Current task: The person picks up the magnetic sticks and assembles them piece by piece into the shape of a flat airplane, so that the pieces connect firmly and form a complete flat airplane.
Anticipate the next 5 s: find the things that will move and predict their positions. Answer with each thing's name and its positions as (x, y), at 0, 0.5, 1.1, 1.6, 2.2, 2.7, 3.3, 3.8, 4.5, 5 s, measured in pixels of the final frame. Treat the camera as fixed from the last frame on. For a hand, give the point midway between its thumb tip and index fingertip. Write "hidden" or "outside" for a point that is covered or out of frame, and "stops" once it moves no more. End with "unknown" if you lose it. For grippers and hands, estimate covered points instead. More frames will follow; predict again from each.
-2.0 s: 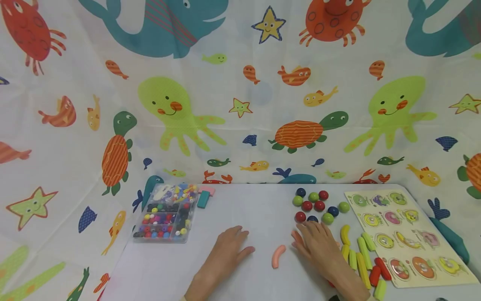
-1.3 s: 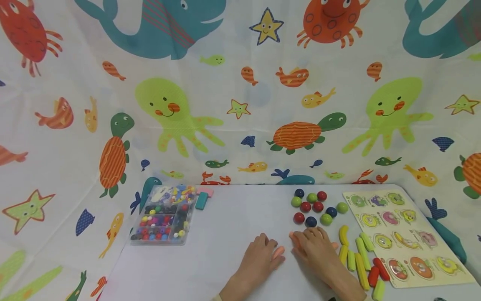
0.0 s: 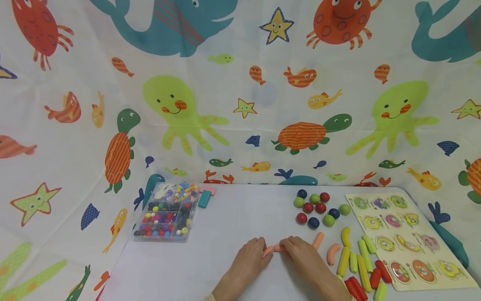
pink curved magnetic stick: (268, 251) (262, 268) (246, 267) (236, 266) stops
pink curved magnetic stick: (279, 247) (269, 247) (258, 243) (247, 241) (244, 239) (241, 239) stops
short red magnetic stick: hidden (330, 277) (330, 277) (330, 277) (326, 274) (301, 260) (265, 241) (258, 239) (257, 239) (261, 237)
left hand: (265, 256) (265, 252) (247, 249) (236, 248) (233, 247) stops
right hand: (277, 253) (268, 253) (299, 245) (320, 259) (318, 280) (291, 261) (259, 243) (252, 241) stops

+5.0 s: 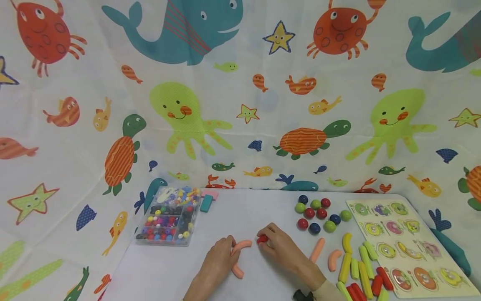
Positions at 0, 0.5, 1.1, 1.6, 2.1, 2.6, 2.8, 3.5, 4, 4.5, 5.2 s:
short light green magnetic stick: (370, 250) (370, 250) (370, 250) (370, 250) (368, 247) (368, 247) (368, 247) (316, 240) (267, 263) (254, 267) (252, 268)
left hand: (233, 254) (234, 254) (237, 254) (239, 270) (240, 275) (239, 274) (240, 274) (237, 270) (238, 268) (238, 269) (244, 273)
right hand: (254, 242) (257, 247) (262, 247) (309, 244) (368, 248) (367, 252) (367, 251) (310, 244) (262, 267) (250, 271) (248, 272)

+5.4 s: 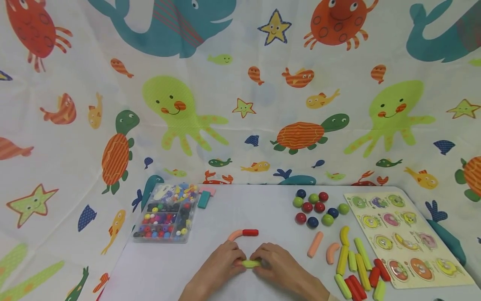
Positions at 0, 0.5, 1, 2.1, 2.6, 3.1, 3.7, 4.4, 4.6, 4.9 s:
dark blue magnetic ball: (312, 222) (312, 222) (313, 222) (308, 219) (274, 225) (259, 231) stops
left hand: (242, 268) (239, 269) (233, 246) (238, 235) (239, 236) (238, 235) (239, 236) (240, 241) (242, 247) (244, 259)
right hand: (248, 267) (281, 238) (309, 217) (302, 218) (268, 225) (254, 231) (252, 232) (289, 212) (296, 211) (295, 217)

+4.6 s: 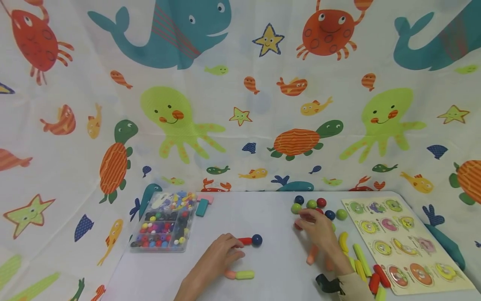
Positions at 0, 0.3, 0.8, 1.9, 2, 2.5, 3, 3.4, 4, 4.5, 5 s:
short light green magnetic stick: (245, 274) (245, 274) (245, 274) (246, 269) (246, 270) (246, 272) (244, 271) (237, 272) stops
red magnetic ball: (298, 226) (298, 224) (297, 223) (260, 267) (260, 268) (260, 270) (258, 270) (250, 271) stops
left hand: (240, 254) (243, 267) (243, 279) (244, 275) (244, 275) (243, 277) (241, 277) (235, 279) stops
right hand: (294, 217) (293, 223) (291, 224) (253, 269) (252, 270) (253, 272) (259, 268) (279, 257) (334, 245) (374, 258) (377, 270)

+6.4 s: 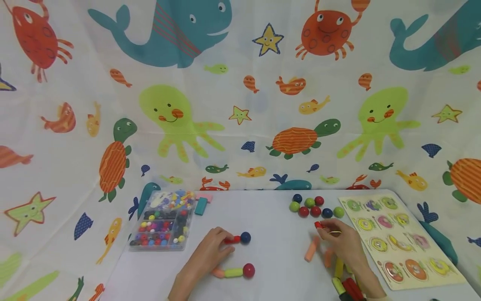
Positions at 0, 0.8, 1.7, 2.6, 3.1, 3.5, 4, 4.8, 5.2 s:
short red magnetic stick: (320, 225) (251, 219) (244, 227) (245, 228) (245, 228) (245, 227) (245, 228) (244, 225) (245, 224)
green magnetic ball: (327, 225) (327, 225) (327, 225) (332, 224) (334, 224) (337, 224) (336, 222) (275, 210) (252, 211)
left hand: (230, 247) (234, 243) (235, 245) (235, 245) (238, 238) (242, 237) (244, 235) stops
right hand: (316, 228) (247, 221) (243, 225) (311, 211) (330, 218) (334, 224) (332, 222) (270, 210) (247, 211)

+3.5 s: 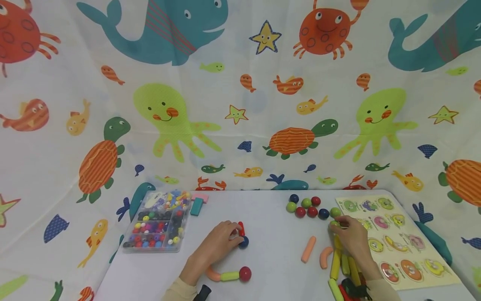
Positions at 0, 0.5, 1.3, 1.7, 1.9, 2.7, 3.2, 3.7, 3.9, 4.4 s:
green magnetic ball: (334, 225) (333, 223) (271, 210) (248, 211) (243, 214) (244, 218) stops
right hand: (331, 224) (329, 222) (267, 210) (244, 211) (239, 213) (242, 216) (283, 211) (329, 222) (333, 230) (332, 236)

